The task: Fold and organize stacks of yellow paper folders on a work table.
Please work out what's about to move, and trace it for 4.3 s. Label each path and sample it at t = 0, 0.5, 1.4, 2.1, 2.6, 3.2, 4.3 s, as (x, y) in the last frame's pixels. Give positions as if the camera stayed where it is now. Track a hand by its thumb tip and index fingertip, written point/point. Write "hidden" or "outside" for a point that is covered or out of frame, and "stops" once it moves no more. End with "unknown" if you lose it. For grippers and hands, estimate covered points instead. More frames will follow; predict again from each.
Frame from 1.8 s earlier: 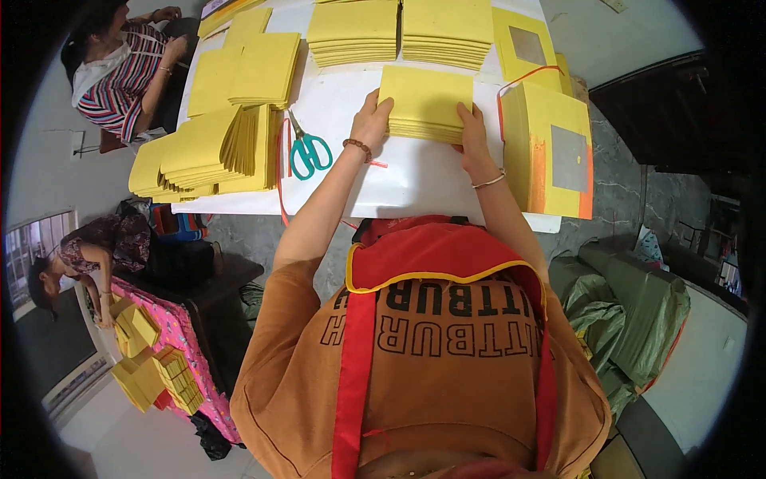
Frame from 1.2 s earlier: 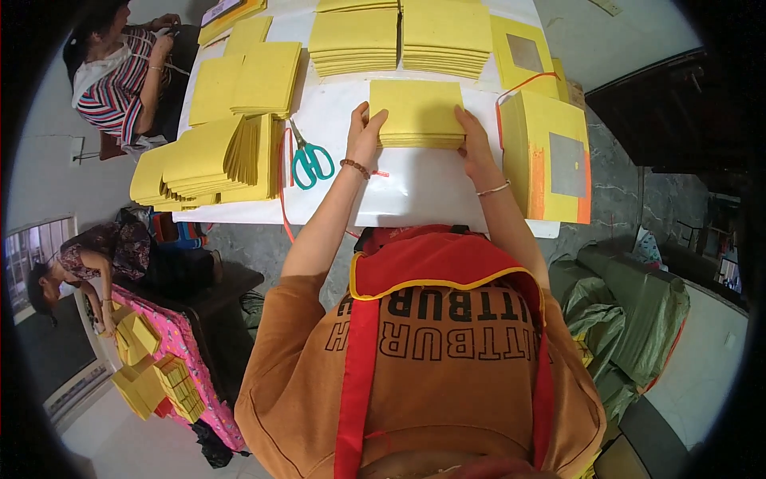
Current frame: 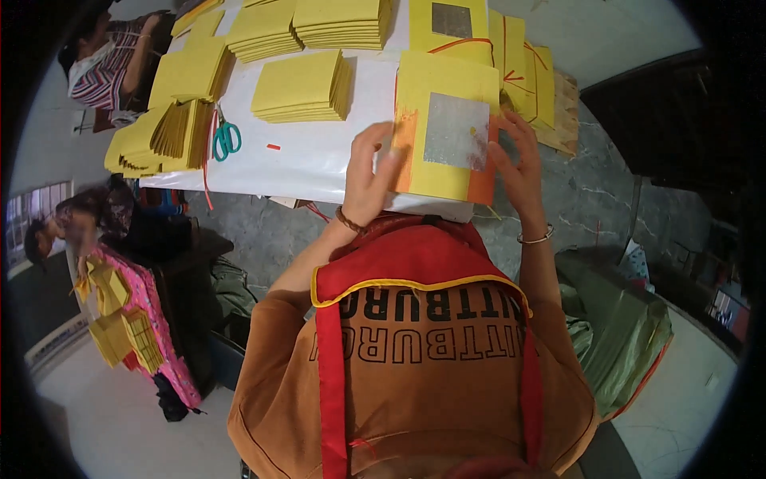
yellow paper sheets with silver square: (446, 126) (446, 126) (446, 130) (447, 118) (447, 148) (447, 131) (444, 126)
left hand: (403, 157)/(397, 127) (363, 119)/(374, 113) (416, 172)/(419, 162) (414, 153)/(418, 152) (389, 141)/(426, 137) (403, 142)/(403, 143) (443, 198)/(461, 147)
right hand: (489, 148)/(494, 125) (516, 139)/(505, 121) (499, 155)/(471, 161) (471, 177)/(469, 157) (484, 164)/(484, 147) (477, 156)/(481, 138) (471, 155)/(480, 134)

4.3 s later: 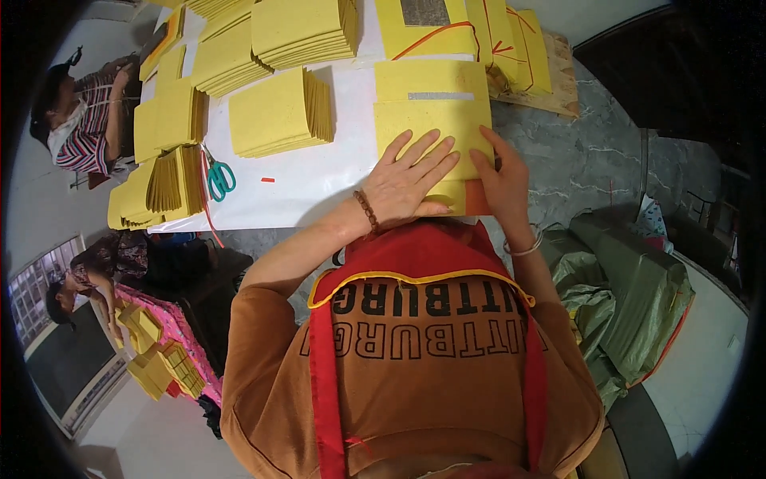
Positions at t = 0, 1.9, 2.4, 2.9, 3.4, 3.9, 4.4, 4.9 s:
yellow paper sheets with silver square: (433, 139) (281, 115) (274, 117) (261, 113) stops
left hand: (445, 209)/(455, 154) (291, 147)/(298, 113) (279, 150)/(288, 109) (411, 216)/(417, 184) (416, 191)/(414, 183) (411, 171)/(412, 173) (415, 168)/(418, 169) (413, 166)/(416, 168)
right hand: (468, 159)/(475, 132) (494, 163)/(493, 149) (494, 166)/(495, 152) (490, 171)/(490, 156) (510, 155)/(483, 152) (519, 152)/(485, 149) (482, 176)/(484, 149) (482, 175)/(483, 149)

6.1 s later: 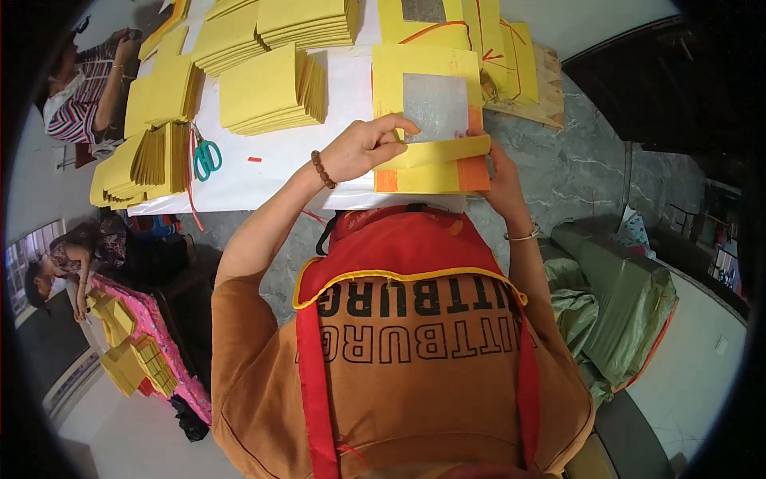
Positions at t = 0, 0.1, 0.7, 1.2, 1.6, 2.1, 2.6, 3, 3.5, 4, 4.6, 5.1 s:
yellow paper sheets with silver square: (429, 114) (430, 113) (430, 116) (429, 112) (432, 117) (426, 136) (426, 122) (426, 123) (430, 116) (424, 118) (426, 127) (318, 60)
left hand: (400, 147)/(412, 136) (396, 145)/(409, 140) (405, 168)/(403, 155) (400, 149)/(397, 142) (377, 140)/(406, 112) (378, 174)/(388, 158) (384, 138)/(387, 135) (383, 132)/(386, 144) (408, 133)/(419, 102) (440, 174)/(445, 126) (445, 166)/(456, 131) (322, 82)/(351, 46)
right hand: (457, 173)/(470, 132) (456, 174)/(469, 130) (457, 176)/(470, 129) (479, 168)/(488, 112) (461, 147)/(465, 135) (470, 184)/(470, 172) (467, 145)/(482, 113) (465, 142)/(467, 119) (461, 141)/(465, 117) (453, 145)/(470, 112) (486, 116)/(476, 93) (519, 118)/(505, 101)

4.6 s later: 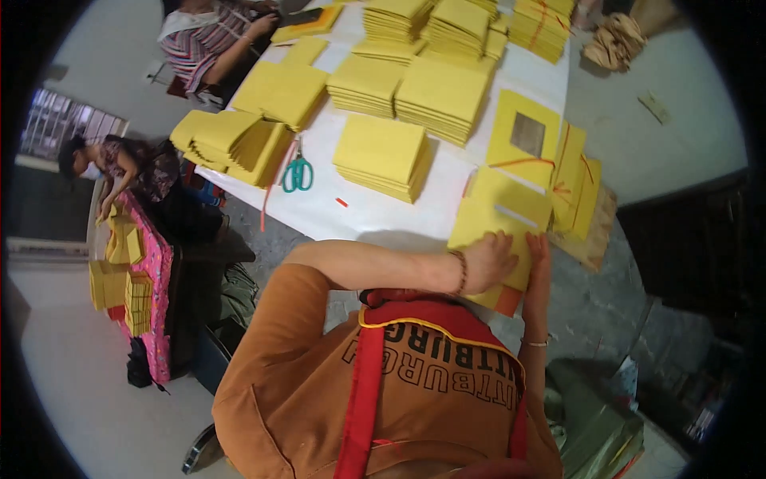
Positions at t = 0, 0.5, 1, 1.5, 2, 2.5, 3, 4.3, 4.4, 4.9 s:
yellow paper sheets with silver square: (493, 248) (449, 166) (385, 152) (388, 154) (383, 143) stops
yellow paper sheets with silver square: hidden (499, 247) (499, 247) (499, 247) (499, 247) (499, 247) (499, 246) (502, 240) (500, 243) (494, 273)
left hand: (492, 283)/(511, 258) (436, 179)/(473, 165) (374, 169)/(405, 152) (379, 185)/(406, 157) (430, 222)/(448, 187) (445, 222)/(453, 210) (455, 290)/(472, 276) (469, 263)/(462, 263) (462, 269)/(464, 264) (447, 259)/(480, 261)
right hand: (541, 258)/(541, 234) (564, 266)/(559, 248) (553, 269)/(547, 254) (551, 267)/(554, 252) (555, 268)/(556, 250) (545, 266)/(532, 245) (517, 282)/(511, 276) (512, 285)/(515, 271) (513, 284)/(514, 273) (511, 289)/(519, 278)

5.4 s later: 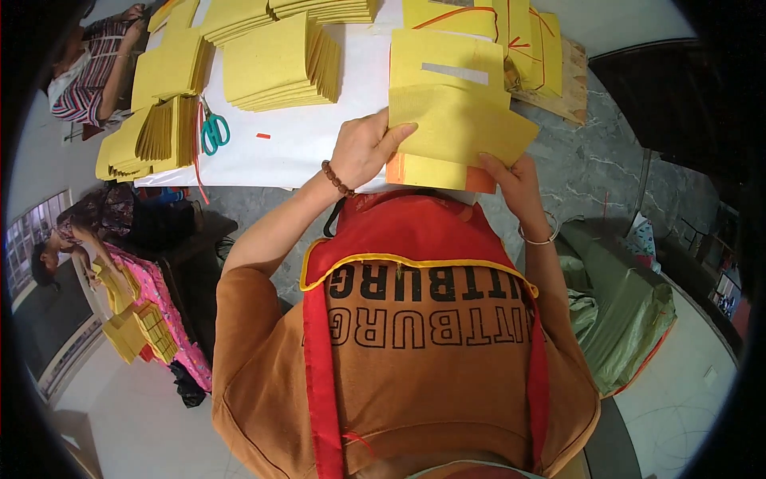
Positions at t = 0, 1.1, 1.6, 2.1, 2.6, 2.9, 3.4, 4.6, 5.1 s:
stack of folded yellow papers: (280, 65) (280, 65) (280, 65) (280, 65) (280, 65) (280, 65) (280, 65) (303, 82) (297, 99)
yellow paper sheets with silver square: (461, 126) (448, 119) (445, 115) (453, 124) (429, 64) (278, 64) (280, 62) (303, 78) hidden
left hand: (411, 129)/(398, 130) (392, 109)/(383, 91) (459, 151)/(470, 106) (453, 158)/(477, 123) (407, 87)/(434, 58) (272, 87)/(288, 57) (281, 80)/(289, 64) (278, 83)/(288, 73) (280, 130)/(257, 66)
right hand: (481, 161)/(476, 149) (478, 138)/(488, 112) (477, 146)/(506, 116) (452, 166)/(479, 124) (531, 134)/(571, 114) (528, 138)/(564, 120) (413, 96)/(413, 60) (316, 93)/(347, 53) (322, 139)/(352, 70)

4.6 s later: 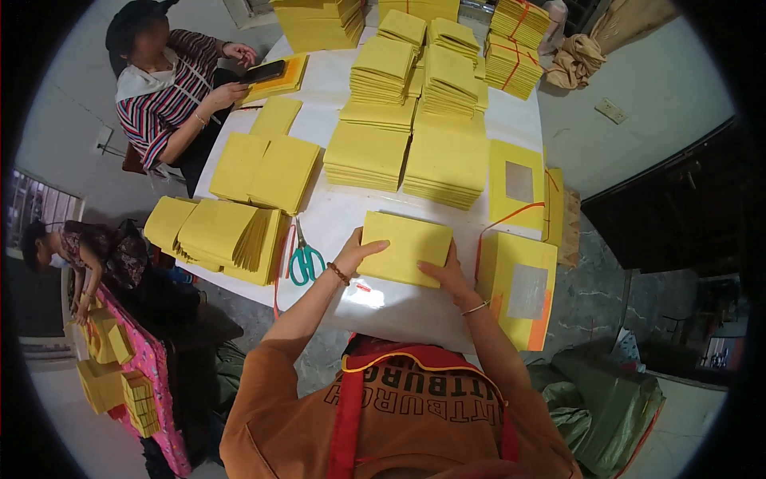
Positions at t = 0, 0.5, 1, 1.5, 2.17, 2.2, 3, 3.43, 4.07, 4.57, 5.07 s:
stack of folded yellow papers: (405, 249) (407, 268) (438, 232) (451, 250) (452, 275) (452, 274) (458, 287) (451, 272) (442, 271) (439, 268) (435, 256)
left hand: (386, 244)/(383, 231) (383, 288)/(378, 225) (367, 250)/(381, 199) (410, 255)/(406, 214) (418, 264)/(414, 234) (419, 264)/(415, 235) (431, 259)/(419, 232) (438, 263)/(419, 237) (436, 257)/(405, 231) (445, 262)/(406, 228) (423, 256)/(365, 221)
right hand: (419, 264)/(441, 231) (415, 303)/(451, 252) (468, 248)/(443, 231) (456, 247)/(431, 234) (458, 261)/(428, 250) (458, 262)/(428, 250) unknown

